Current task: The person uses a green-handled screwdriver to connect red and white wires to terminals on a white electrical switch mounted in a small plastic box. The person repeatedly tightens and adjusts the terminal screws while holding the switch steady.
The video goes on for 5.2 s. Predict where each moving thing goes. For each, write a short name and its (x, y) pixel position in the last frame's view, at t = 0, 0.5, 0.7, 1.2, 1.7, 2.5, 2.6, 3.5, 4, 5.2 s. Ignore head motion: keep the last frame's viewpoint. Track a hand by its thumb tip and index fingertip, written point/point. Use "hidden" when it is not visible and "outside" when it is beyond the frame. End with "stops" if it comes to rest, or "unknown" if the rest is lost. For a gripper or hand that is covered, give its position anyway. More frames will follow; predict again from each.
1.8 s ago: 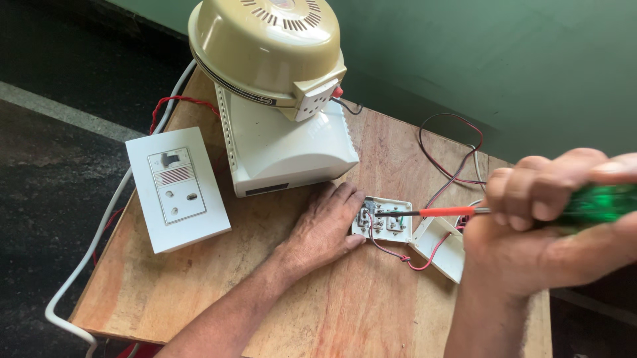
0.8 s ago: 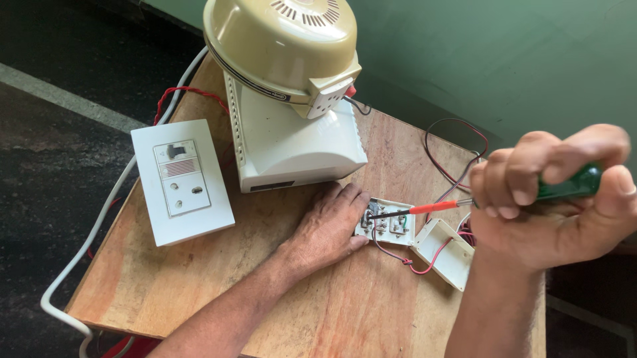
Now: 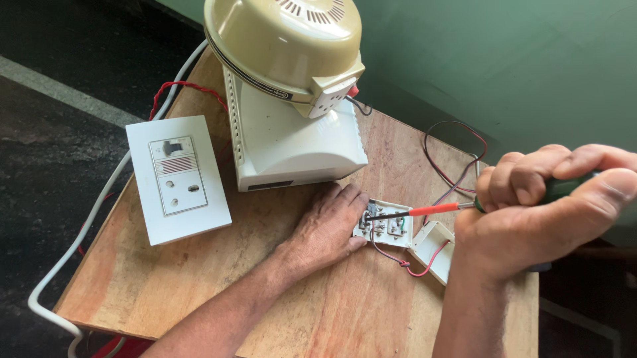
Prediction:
green-handled screwdriver: (474, 205) (494, 199) (589, 240) (621, 324) (482, 250) (565, 260) (561, 257) (549, 247) (543, 242) (528, 231)
white switch plate with terminals: (384, 224) (384, 223) (387, 224) (397, 231) (394, 226) stops
left hand: (364, 241)/(363, 194) (364, 241)/(364, 195) (366, 251)/(369, 194) (391, 226)/(398, 210) (391, 232)/(395, 223) (390, 231)/(393, 224) stops
right hand: (632, 198)/(557, 176) (590, 197)/(557, 170) outside outside/(630, 285) (473, 246)/(474, 227) (627, 277)/outside (620, 273)/outside (600, 252)/outside (591, 243)/outside (585, 241)/outside

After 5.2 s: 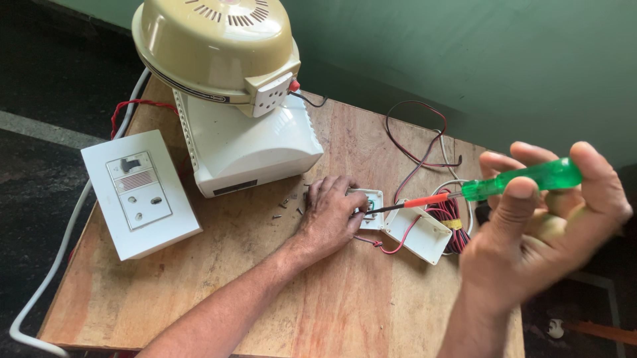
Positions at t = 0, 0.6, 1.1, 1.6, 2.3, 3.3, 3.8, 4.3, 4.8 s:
green-handled screwdriver: (466, 192) (465, 203) (464, 211) (478, 212) (495, 231) (477, 225) (480, 227) (490, 229) (478, 213)
white switch plate with terminals: (362, 209) (365, 209) (361, 210) (364, 209) (370, 203) (367, 194) (360, 207) (361, 208) (355, 208)
left hand: (361, 216)/(362, 210) (361, 216)/(364, 208) (362, 236)/(367, 183) (344, 221)/(359, 192) (346, 215)/(365, 187) (351, 216)/(361, 195) (353, 231)/(345, 197) (343, 228)/(350, 195) (361, 235)/(347, 183)
right hand: (511, 193)/(571, 172) (498, 200)/(572, 200) (501, 208)/(576, 210) (511, 209)/(582, 204) (533, 217)/(595, 205) (524, 222)/(575, 198) (531, 240)/(574, 211) (545, 239)/(582, 213) (544, 231)/(562, 205)

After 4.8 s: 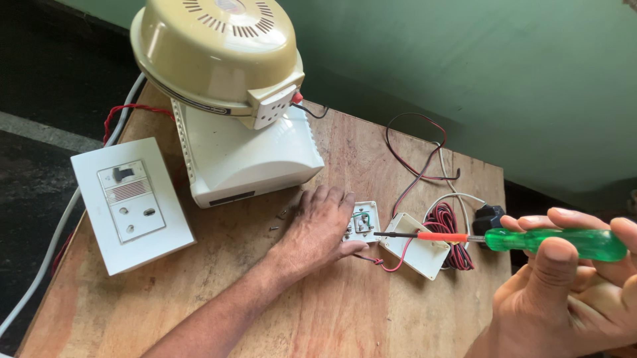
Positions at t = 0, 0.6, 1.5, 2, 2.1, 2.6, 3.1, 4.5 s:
green-handled screwdriver: (492, 240) (494, 272) (491, 276) (499, 287) (501, 287) (512, 286) stops
left hand: (363, 251)/(350, 196) (348, 252)/(346, 203) (350, 253)/(345, 200) (340, 247)/(346, 202) (340, 246)/(342, 204) (346, 240)/(342, 201) (346, 237)/(341, 194) (337, 267)/(348, 192)
right hand: (566, 265)/(583, 236) (576, 294)/(565, 273) (560, 284)/(550, 261) (574, 294)/(555, 272) (578, 309)/(570, 280) (588, 319)/(578, 288) (586, 324)/(566, 296) (585, 320)/(587, 293)

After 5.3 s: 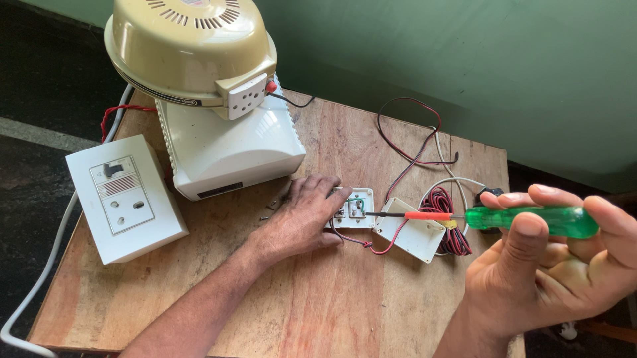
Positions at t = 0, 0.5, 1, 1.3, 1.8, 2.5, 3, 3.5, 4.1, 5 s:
green-handled screwdriver: (474, 217) (455, 210) (460, 209) (471, 218) (469, 213) (456, 206) (443, 191) (442, 181) (494, 189) (429, 189)
white switch plate with terminals: (348, 208) (348, 209) (352, 214) (348, 213) (349, 203) (336, 193) (336, 190) (344, 190) (349, 193) (356, 199)
left hand: (340, 246)/(349, 189) (339, 230)/(347, 189) (361, 195)/(371, 180) (343, 191)/(353, 181) (333, 203)/(338, 172) (404, 216)/(407, 212) (398, 216)/(393, 202) (379, 216)/(385, 201) (365, 210)/(368, 206) (351, 194)/(346, 183)
right hand: (522, 221)/(586, 215) (503, 217)/(555, 196) (492, 204)/(554, 192) (521, 225)/(571, 203) (537, 220)/(595, 208) (467, 209)/(541, 174) (413, 193)/(424, 179) (414, 195)/(420, 175) (452, 194)/(462, 174) (415, 219)/(429, 182)

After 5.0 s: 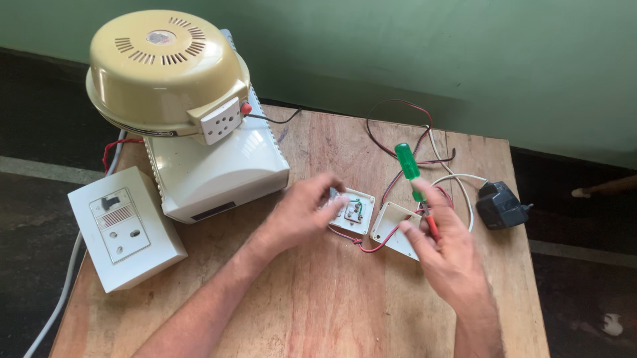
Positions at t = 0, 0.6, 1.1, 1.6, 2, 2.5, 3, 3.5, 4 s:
green-handled screwdriver: (418, 194) (409, 199) (399, 201) (394, 203) (384, 209) (376, 207) (377, 196) stops
white switch plate with terminals: (347, 209) (348, 209) (348, 210) (348, 209) (343, 207) (338, 202) (340, 201) (339, 194) (336, 195)
left hand: (341, 204)/(337, 193) (330, 215)/(335, 180) (330, 219)/(333, 179) (326, 220)/(332, 177) (325, 223)/(330, 174) (328, 223)/(335, 170) (332, 220)/(329, 169) (329, 209)/(338, 196) (337, 213)/(346, 201)
right hand: (406, 226)/(418, 186) (386, 245)/(394, 207) (378, 243)/(383, 207) (372, 247)/(377, 210) (365, 254)/(369, 213) (356, 256)/(360, 206) (359, 228)/(369, 199) (363, 221)/(367, 201) (363, 217)/(364, 200)

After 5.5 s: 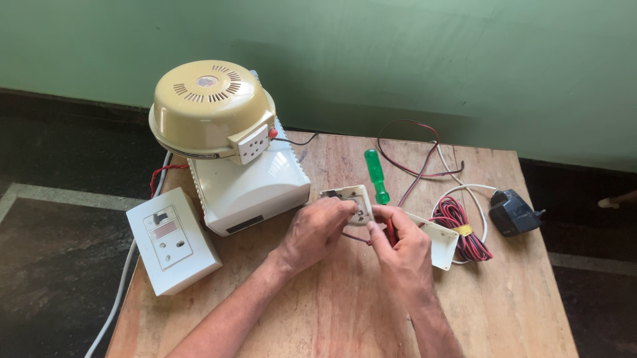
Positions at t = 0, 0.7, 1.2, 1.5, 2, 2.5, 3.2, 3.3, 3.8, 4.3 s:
green-handled screwdriver: (384, 204) (389, 199) (388, 199) (388, 200) (403, 201) (376, 205) (393, 198) (387, 202) stops
white switch plate with terminals: (348, 205) (351, 213) (347, 215) (349, 216) (350, 229) (350, 229) (338, 219) (340, 218) (348, 220) (359, 217)
left hand: (344, 220)/(352, 209) (351, 207)/(356, 198) (349, 209)/(354, 203) (355, 206)/(355, 203) (342, 179)/(355, 187) (334, 179)/(365, 188) (341, 197)/(344, 186) (354, 212)/(345, 189) (364, 220)/(363, 206) (370, 207)/(370, 200)
right hand: (371, 226)/(371, 211) (377, 214)/(374, 207) (376, 214)/(374, 208) (377, 214)/(374, 208) (398, 214)/(398, 186) (365, 214)/(371, 207) (391, 213)/(393, 210) (387, 218)/(389, 213) stops

